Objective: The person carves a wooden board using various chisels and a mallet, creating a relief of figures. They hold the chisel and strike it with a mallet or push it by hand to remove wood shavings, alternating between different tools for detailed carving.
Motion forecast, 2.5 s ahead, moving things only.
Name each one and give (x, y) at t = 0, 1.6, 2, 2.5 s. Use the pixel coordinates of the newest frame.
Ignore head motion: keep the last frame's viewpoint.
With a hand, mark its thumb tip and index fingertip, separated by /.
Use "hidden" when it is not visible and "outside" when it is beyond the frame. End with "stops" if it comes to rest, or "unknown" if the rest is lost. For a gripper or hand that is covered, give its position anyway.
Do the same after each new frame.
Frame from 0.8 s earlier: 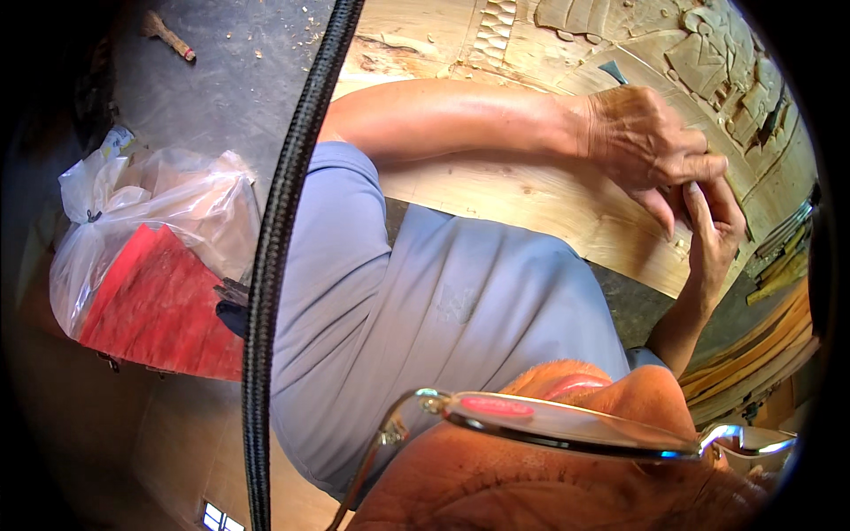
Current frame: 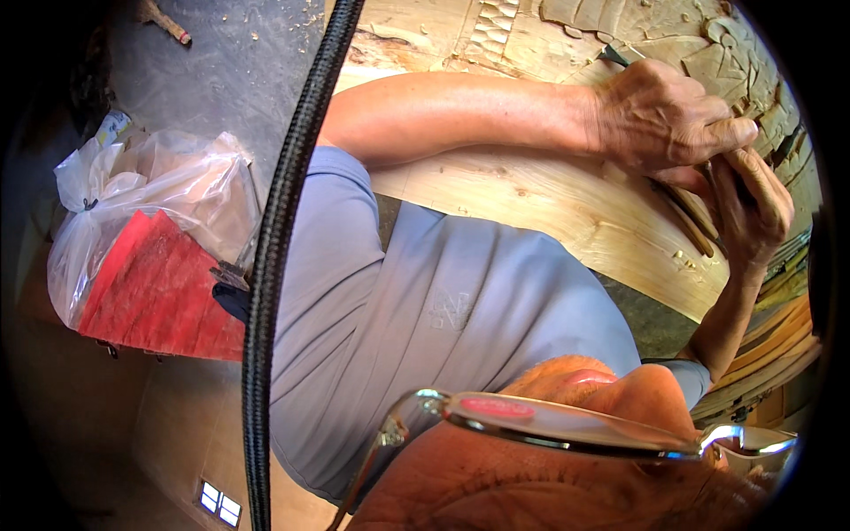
small carving chisel: (732, 166) (737, 149) (736, 151) (733, 160)
left hand: (706, 195)/(738, 138) (724, 189)/(754, 137) (722, 184)/(745, 139) (708, 178)/(746, 140)
right hand: (716, 159)/(723, 140) (729, 143)/(733, 126) (725, 141)/(731, 127) (717, 143)/(725, 132)

